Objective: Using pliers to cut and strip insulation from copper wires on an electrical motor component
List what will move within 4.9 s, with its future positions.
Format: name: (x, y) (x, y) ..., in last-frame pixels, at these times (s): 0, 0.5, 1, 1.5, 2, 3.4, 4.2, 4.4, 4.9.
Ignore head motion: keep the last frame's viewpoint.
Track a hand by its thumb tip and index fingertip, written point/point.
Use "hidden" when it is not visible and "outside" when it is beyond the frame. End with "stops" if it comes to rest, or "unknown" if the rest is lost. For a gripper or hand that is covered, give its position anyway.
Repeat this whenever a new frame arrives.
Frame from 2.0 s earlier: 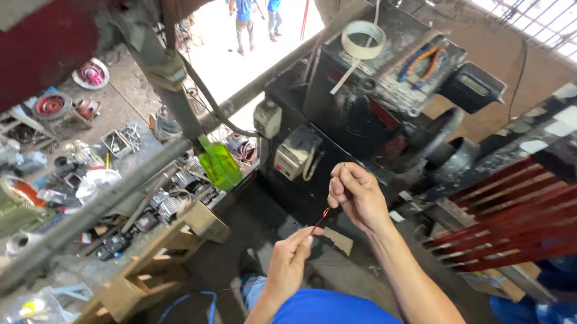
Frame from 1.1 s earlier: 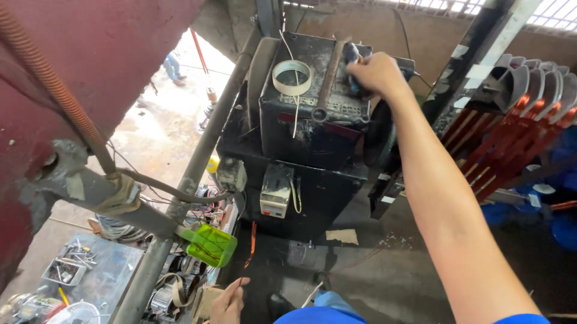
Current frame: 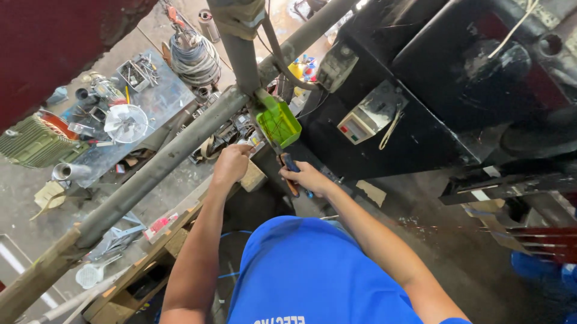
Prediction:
blue and orange pliers: (288, 168) (276, 166) (274, 166) (275, 167) (300, 146) (308, 144) (317, 141) (296, 170) (280, 166)
copper wire strands: hidden hidden hidden hidden (290, 165) (287, 163) (283, 156) (266, 148) hidden
left hand: (245, 155)/(254, 145) (257, 151)/(264, 147) (257, 148)/(264, 148) (256, 142)/(261, 144) (282, 169)/(289, 174) (282, 170)/(287, 168) (276, 170)/(284, 172) (263, 154)/(270, 156) (265, 149)/(267, 149)
right hand: (282, 173)/(283, 173) (266, 169)/(269, 171) (262, 163)/(264, 175) (265, 165)/(258, 176) (281, 157)/(286, 150) (286, 152)/(293, 144) (303, 143)/(307, 141) (288, 180)/(288, 165) (276, 175)/(276, 169)

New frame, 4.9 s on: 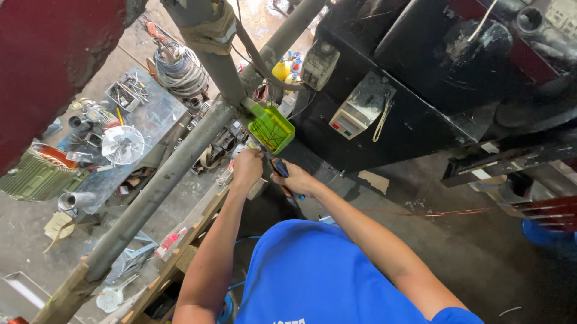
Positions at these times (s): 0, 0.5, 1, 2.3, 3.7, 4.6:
blue and orange pliers: (278, 169) (274, 171) (274, 171) (300, 147) (312, 114) (276, 169)
copper wire strands: hidden hidden hidden (279, 165) (270, 156) (254, 149)
left hand: (260, 154)/(263, 154) (255, 152)/(260, 151) (261, 153)/(262, 154) (275, 172)/(280, 175) (261, 175)/(267, 171) (246, 159)/(253, 151)
right hand: (275, 179)/(274, 173) (265, 180)/(269, 180) (262, 178)/(266, 184) (282, 162)/(285, 157) (293, 120)/(297, 115) (270, 183)/(272, 185)

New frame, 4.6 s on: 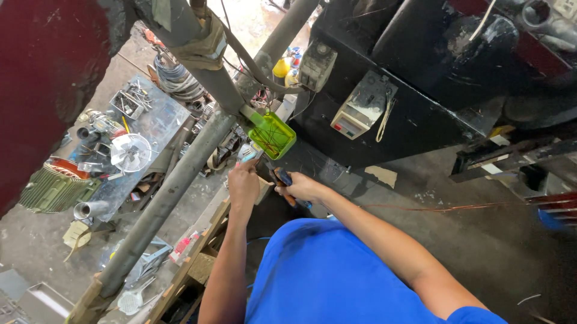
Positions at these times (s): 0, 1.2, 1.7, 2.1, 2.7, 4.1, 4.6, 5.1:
blue and orange pliers: (281, 178) (281, 183) (292, 165) (296, 152) (304, 138) (302, 173) (279, 181) (280, 176)
copper wire strands: (258, 159) (257, 161) (273, 178) (281, 163) (285, 173) (254, 167) (260, 164) (258, 163)
left hand: (250, 170)/(258, 160) (252, 169)/(257, 159) (273, 182)/(268, 177) (280, 171)/(274, 168) (279, 188)/(284, 188) (248, 180)/(253, 176) (254, 173)/(259, 170) (252, 170)/(259, 162)
right hand: (276, 192)/(278, 194) (272, 180)/(269, 192) (279, 175)/(280, 171) (273, 163)/(279, 160) (288, 144)/(289, 147) (293, 189)/(297, 186) (275, 193)/(278, 194) (274, 185)/(278, 185)

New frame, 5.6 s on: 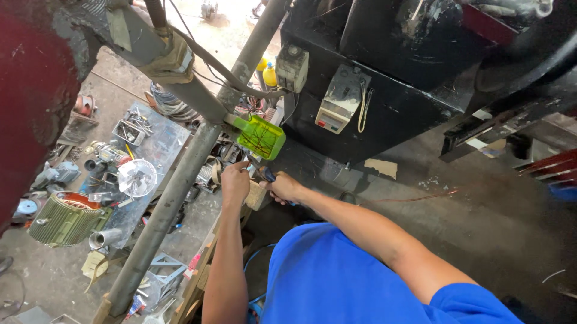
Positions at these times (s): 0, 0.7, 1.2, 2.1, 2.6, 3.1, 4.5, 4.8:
blue and orange pliers: (269, 176) (271, 185) (287, 169) (299, 127) (308, 139) (294, 190) (276, 182) (276, 185)
copper wire strands: (251, 164) (241, 174) (275, 183) (274, 185) (249, 190) (241, 201) (241, 183) (244, 187)
left hand: (243, 170)/(250, 162) (239, 188)/(243, 178) (274, 190)/(269, 188) (266, 232)/(273, 228) (246, 207)/(251, 202) (234, 221)/(238, 218) (238, 194)/(242, 192) (241, 197)/(245, 196)
right hand: (261, 185)/(266, 189) (256, 184)/(262, 194) (271, 183)/(277, 179) (282, 137)/(285, 133) (298, 150)/(296, 137) (293, 203)/(290, 202) (271, 193)/(274, 192) (271, 195)/(277, 193)

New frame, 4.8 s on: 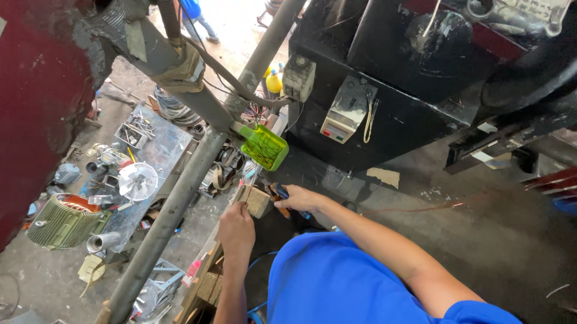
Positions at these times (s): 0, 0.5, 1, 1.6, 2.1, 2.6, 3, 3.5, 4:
blue and orange pliers: (279, 193) (277, 195) (279, 191) (278, 190) (276, 190) (277, 189) (274, 186) (285, 185) (287, 173)
copper wire strands: (247, 195) (247, 196) (253, 198) (252, 195) (250, 195) (251, 194) (248, 192) (260, 195) (273, 191)
left hand: (244, 205)/(248, 204) (243, 205)/(247, 203) (249, 207)/(252, 205) (247, 207)/(252, 204) (244, 205)/(248, 202) (245, 203)/(249, 202) (243, 201)/(248, 199) (258, 210)/(260, 203) (271, 204)/(277, 203)
right hand: (273, 204)/(280, 202) (273, 207)/(277, 201) (270, 202)/(271, 197) (272, 200)/(274, 201) (269, 200)/(268, 205) (268, 198)/(271, 199) (266, 196)/(268, 196) (272, 197)/(274, 194) (272, 180)/(273, 178)

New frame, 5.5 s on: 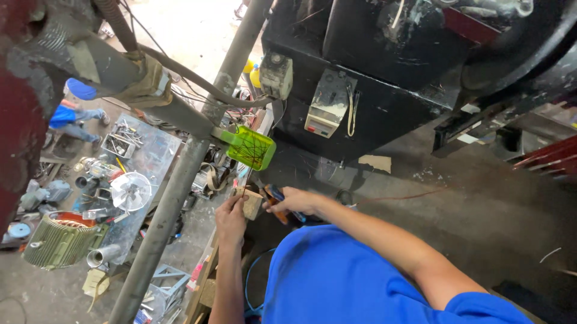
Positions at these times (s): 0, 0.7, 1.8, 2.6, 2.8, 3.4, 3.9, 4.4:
blue and orange pliers: (274, 197) (269, 195) (264, 193) (282, 181) (281, 173) (288, 176) (272, 195) (272, 191)
copper wire strands: (244, 190) (244, 192) (245, 190) (272, 204) (271, 207) (237, 191) (245, 177) (245, 176)
left hand: (241, 200)/(247, 195) (241, 202)/(247, 200) (243, 202)/(247, 196) (272, 212)/(271, 212) (267, 224)/(273, 224) (237, 205)/(243, 200) (244, 187)/(248, 181) (242, 185)/(248, 181)
right hand: (266, 215)/(264, 209) (261, 209)/(263, 203) (252, 200)/(260, 207) (262, 193)/(267, 191) (264, 185)/(266, 183) (278, 186)/(277, 180) (263, 208)/(266, 205) (265, 202)/(270, 205)

